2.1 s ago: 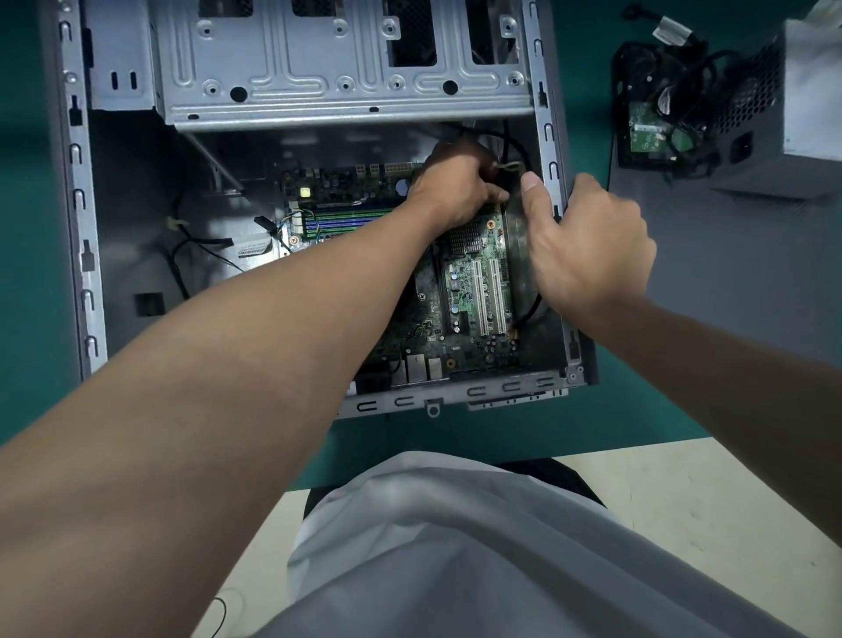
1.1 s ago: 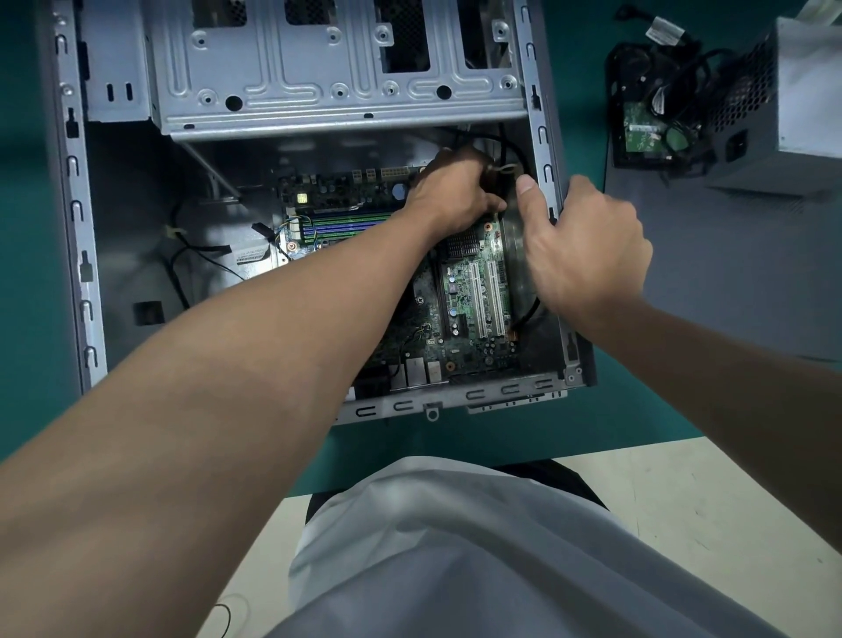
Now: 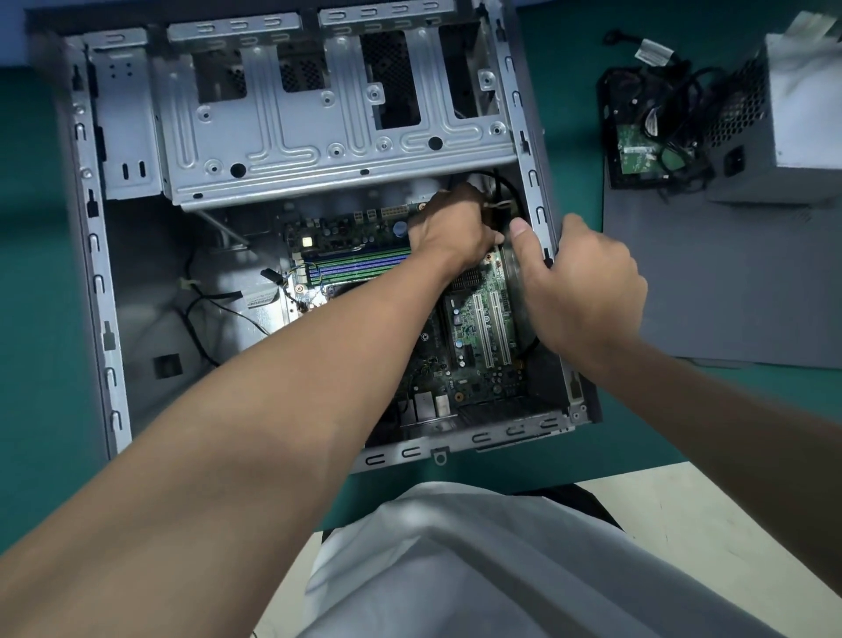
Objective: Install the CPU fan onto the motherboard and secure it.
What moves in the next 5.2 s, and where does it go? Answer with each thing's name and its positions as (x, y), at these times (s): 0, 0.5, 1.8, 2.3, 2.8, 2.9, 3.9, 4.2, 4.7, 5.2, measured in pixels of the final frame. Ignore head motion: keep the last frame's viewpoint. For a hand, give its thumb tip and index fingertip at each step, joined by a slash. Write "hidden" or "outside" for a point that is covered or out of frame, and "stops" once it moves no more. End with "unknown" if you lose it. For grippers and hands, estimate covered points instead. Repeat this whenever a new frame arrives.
thin black cable with small connector: hidden hidden hidden (415, 235) (367, 230) (363, 240) (330, 221) (339, 220) (353, 219) (367, 217)
left hand: (492, 224)/(479, 211) (474, 237)/(491, 242) (435, 276)/(428, 270) (418, 231)/(424, 238) (350, 228)/(354, 235) (347, 242)/(350, 245) (178, 238)/(125, 152) (174, 256)/(132, 151) (167, 253)/(131, 149) (163, 254)/(129, 150)
right hand: (520, 218)/(562, 264) (519, 223)/(561, 265) (525, 215)/(556, 257) (527, 210)/(558, 254) (448, 290)/(435, 242) (399, 264)/(378, 217) (334, 228)/(353, 225) (365, 210)/(379, 208) (334, 202)/(346, 197) (376, 213)/(390, 224)

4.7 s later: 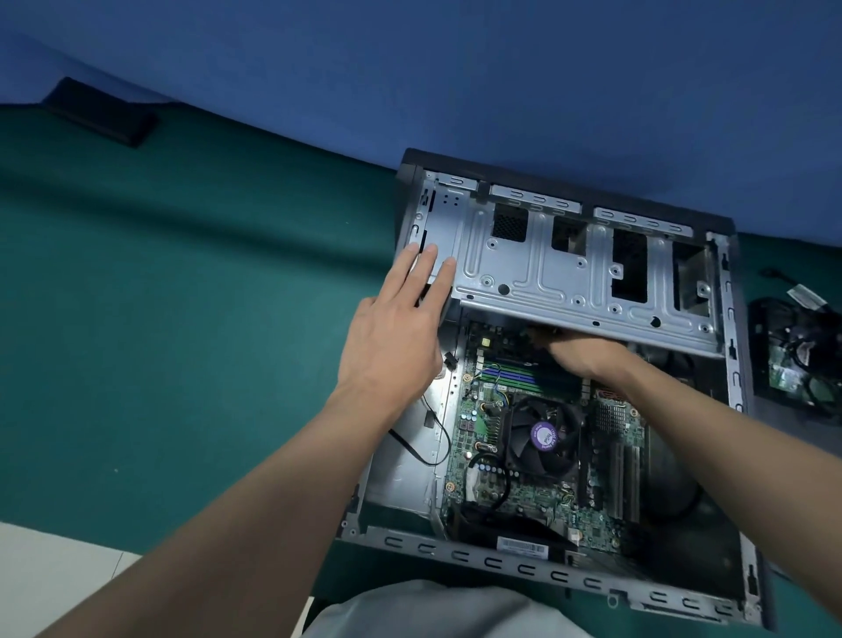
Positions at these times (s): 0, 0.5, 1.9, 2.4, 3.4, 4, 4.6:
thin black cable with small connector: (534, 339) (546, 342) (479, 330) stops
right hand: (530, 324)/(529, 319) (557, 343)/(556, 353) (489, 338)/(474, 336) (491, 336)/(477, 338) (487, 330)/(480, 336) (491, 334)/(488, 341) (488, 336)/(477, 341)

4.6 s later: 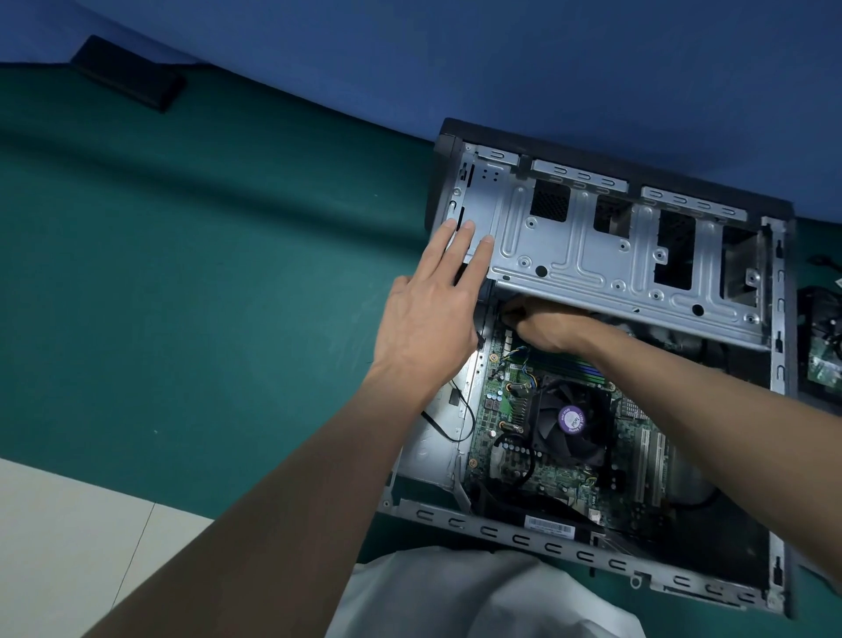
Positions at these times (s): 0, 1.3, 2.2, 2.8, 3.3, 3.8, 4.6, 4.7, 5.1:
black cable with white label: (439, 428) (439, 428) (439, 428) (439, 428) (439, 428) (439, 428) (547, 368) (566, 370) (654, 363)
thin black cable with small connector: (509, 312) (509, 313) (509, 312) hidden hidden (570, 317) stops
left hand: (454, 306)/(480, 232) (455, 303)/(480, 231) (453, 305)/(480, 229) (459, 296)/(479, 232) (434, 296)/(477, 236) (429, 295)/(478, 235) (467, 369)/(495, 319) (478, 390)/(500, 355) (609, 356)/(594, 420)
right hand: (517, 317)/(505, 321) (502, 319)/(508, 321) (521, 317)/(510, 327) (505, 320)/(504, 320) (509, 309)/(509, 308) (452, 380)/(456, 374) (553, 376)/(550, 351) (566, 362)/(567, 346) (641, 331)/(622, 319)

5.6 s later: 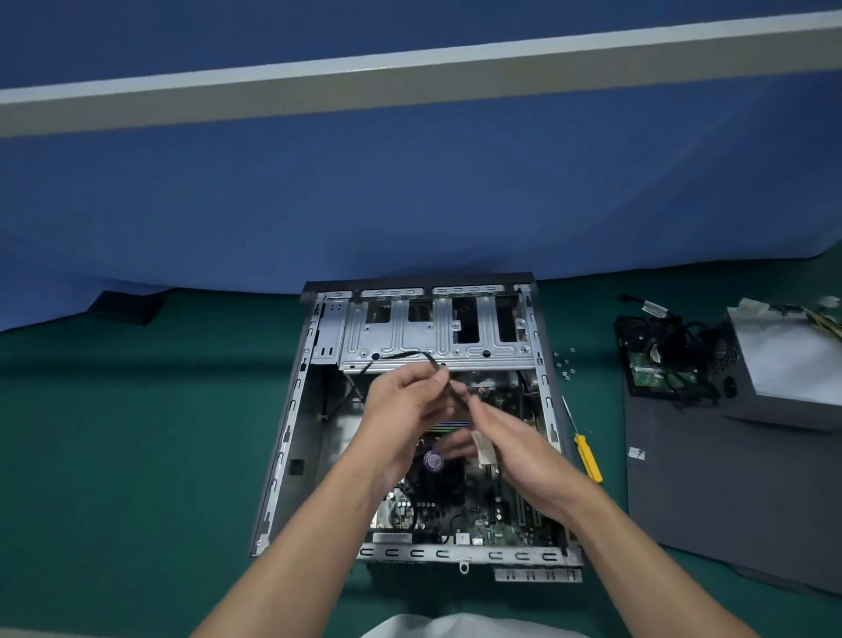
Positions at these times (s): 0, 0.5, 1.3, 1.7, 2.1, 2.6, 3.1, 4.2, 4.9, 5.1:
black cable with white label: (424, 355) (410, 409) (459, 364) (473, 365) (455, 329) (446, 340) (490, 424) (371, 431) stops
left hand: (449, 375)/(453, 378) (373, 406)/(377, 403) (461, 369)/(476, 359) (469, 363)/(481, 350) (444, 331)/(447, 328) (466, 402)/(468, 370) (505, 444)/(503, 436) (487, 400)/(488, 397) (532, 367)/(534, 380) (534, 369)/(537, 381)
right hand: (462, 403)/(435, 418) (476, 431)/(467, 407) (477, 374)/(469, 366) (475, 353)/(479, 353) (498, 350)/(493, 338) (514, 387)/(505, 380) (502, 418)/(495, 415) (539, 357)/(564, 370) (531, 359)/(556, 380) (530, 359)/(557, 381)

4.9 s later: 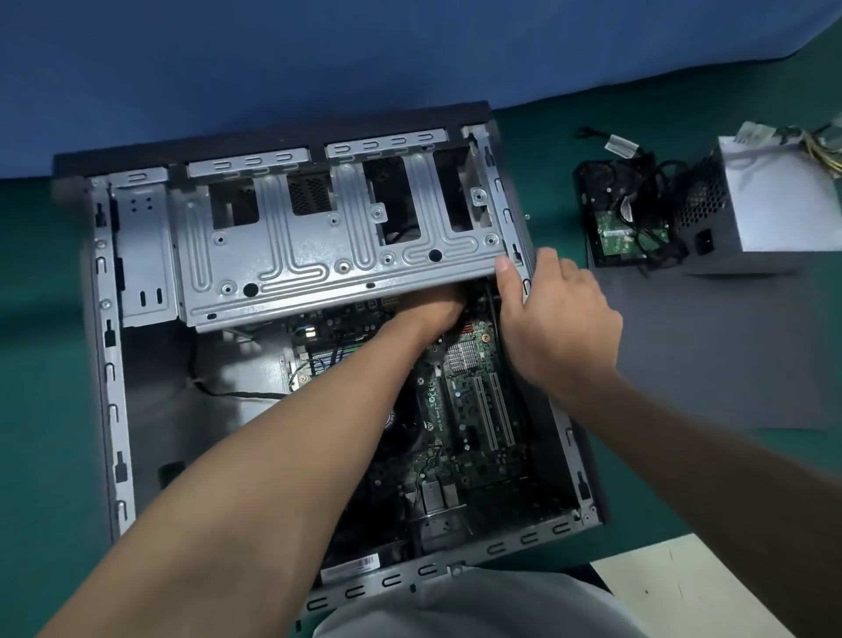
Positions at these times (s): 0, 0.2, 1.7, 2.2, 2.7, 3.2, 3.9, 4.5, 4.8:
black cable with white label: (270, 396) (271, 396) hidden hidden (271, 407) (279, 406) (287, 391) stops
right hand: (506, 258)/(534, 279) (504, 258)/(536, 279) (503, 258)/(534, 280) (503, 255)/(531, 283) (504, 253)/(533, 281) (503, 256)/(532, 278) (470, 441)/(461, 434) (438, 444)/(438, 450) (465, 444)/(459, 456)

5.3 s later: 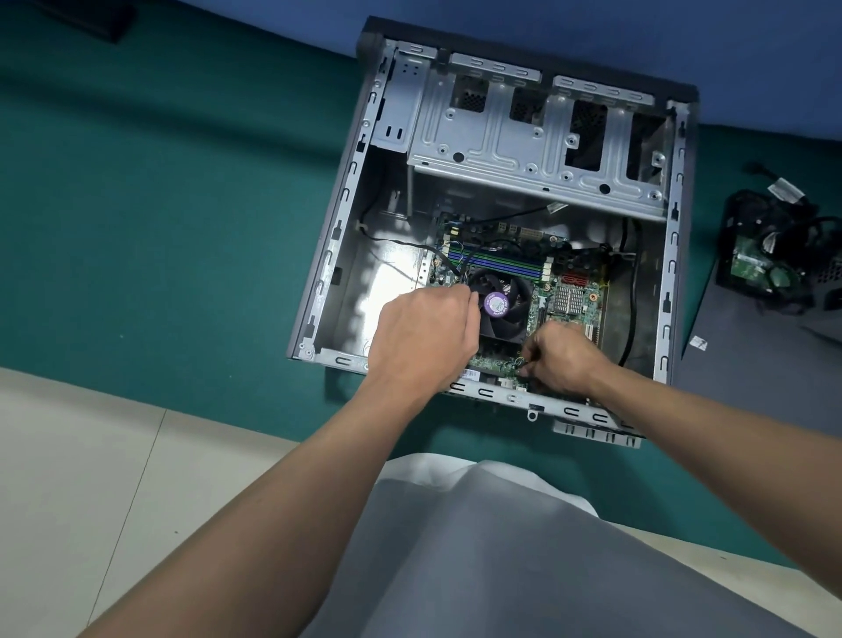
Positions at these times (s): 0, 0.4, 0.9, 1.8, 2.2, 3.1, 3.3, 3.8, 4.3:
right hand: (534, 370)/(529, 374) (539, 366)/(532, 369) (535, 369)/(532, 373) (535, 371)/(532, 372) (523, 371)/(531, 371) (541, 362)/(536, 368) (543, 362)/(535, 365) (529, 372)/(534, 373) (543, 356)/(545, 363)

